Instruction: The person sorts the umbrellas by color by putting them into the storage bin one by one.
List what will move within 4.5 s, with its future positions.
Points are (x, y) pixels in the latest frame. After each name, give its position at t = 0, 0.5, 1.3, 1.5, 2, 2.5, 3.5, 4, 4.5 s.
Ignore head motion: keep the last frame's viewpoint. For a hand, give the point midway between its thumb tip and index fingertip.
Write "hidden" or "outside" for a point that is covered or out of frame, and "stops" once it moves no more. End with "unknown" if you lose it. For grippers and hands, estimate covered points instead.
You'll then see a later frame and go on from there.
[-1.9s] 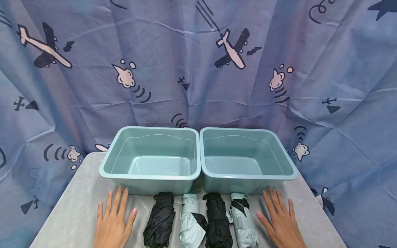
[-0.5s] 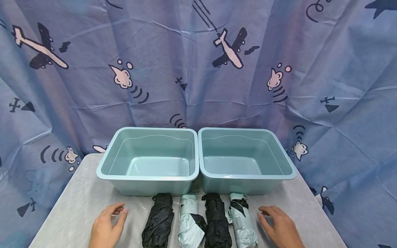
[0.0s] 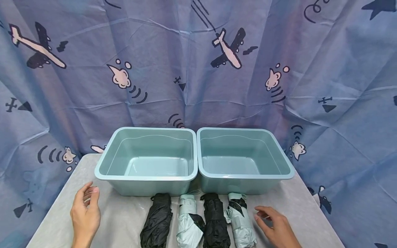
light blue folded umbrella: (241, 220) (241, 220) (241, 220) (241, 220) (237, 220) (240, 219) (223, 204) (189, 179) (161, 156)
left hand: (101, 184) (101, 162) (108, 154) stops
right hand: (260, 212) (257, 212) (246, 211) (243, 213) (234, 215) (237, 213) (223, 199) (189, 173) (162, 149)

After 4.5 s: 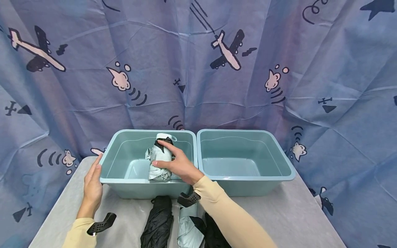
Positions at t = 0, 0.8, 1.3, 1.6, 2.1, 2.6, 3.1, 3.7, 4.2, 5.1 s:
light blue folded umbrella: (161, 158) (135, 159) (130, 159) (128, 159) (127, 155) (126, 156) (125, 159) (126, 161) (128, 167) (128, 167)
right hand: (162, 151) (136, 153) (131, 153) (130, 154) (129, 151) (126, 153) (126, 156) (126, 161) (129, 158) (142, 151)

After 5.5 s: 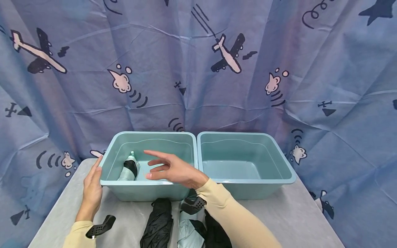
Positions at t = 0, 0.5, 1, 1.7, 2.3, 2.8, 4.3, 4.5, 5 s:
black folded umbrella: (215, 233) (215, 233) (215, 233) (215, 233) (215, 233) (214, 223) (227, 201) (230, 184) (225, 154)
right hand: (152, 163) (177, 176) (202, 196) (229, 211) (216, 218) (213, 218) (231, 193) (233, 176) (227, 148)

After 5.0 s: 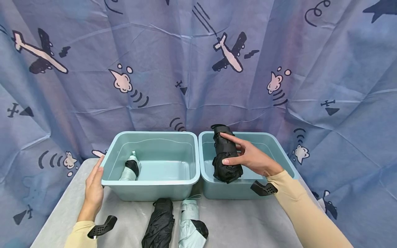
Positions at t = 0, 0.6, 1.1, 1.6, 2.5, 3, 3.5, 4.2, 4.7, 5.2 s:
black folded umbrella: (226, 154) (219, 155) (216, 159) (214, 161) (211, 166) stops
right hand: (229, 148) (218, 150) (214, 155) (213, 158) (214, 164) (214, 159) (222, 154) (221, 188) (204, 216) (191, 223)

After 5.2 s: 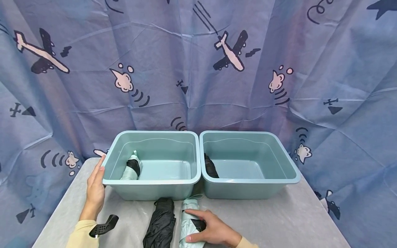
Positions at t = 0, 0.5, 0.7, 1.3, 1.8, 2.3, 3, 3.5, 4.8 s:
light blue folded umbrella: (192, 225) (185, 224) (185, 224) (185, 226) (175, 227) (164, 206) (148, 156) (147, 157) (146, 162)
right hand: (192, 222) (182, 224) (182, 224) (184, 228) (176, 233) (163, 202) (148, 147) (147, 148) (146, 157)

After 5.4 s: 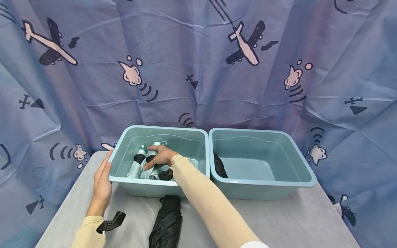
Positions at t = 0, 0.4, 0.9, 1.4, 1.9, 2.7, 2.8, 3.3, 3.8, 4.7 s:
right hand: (152, 157) (153, 157) (153, 152) (159, 153) (179, 170) (188, 217) (186, 219) (176, 216) (165, 218) (166, 219)

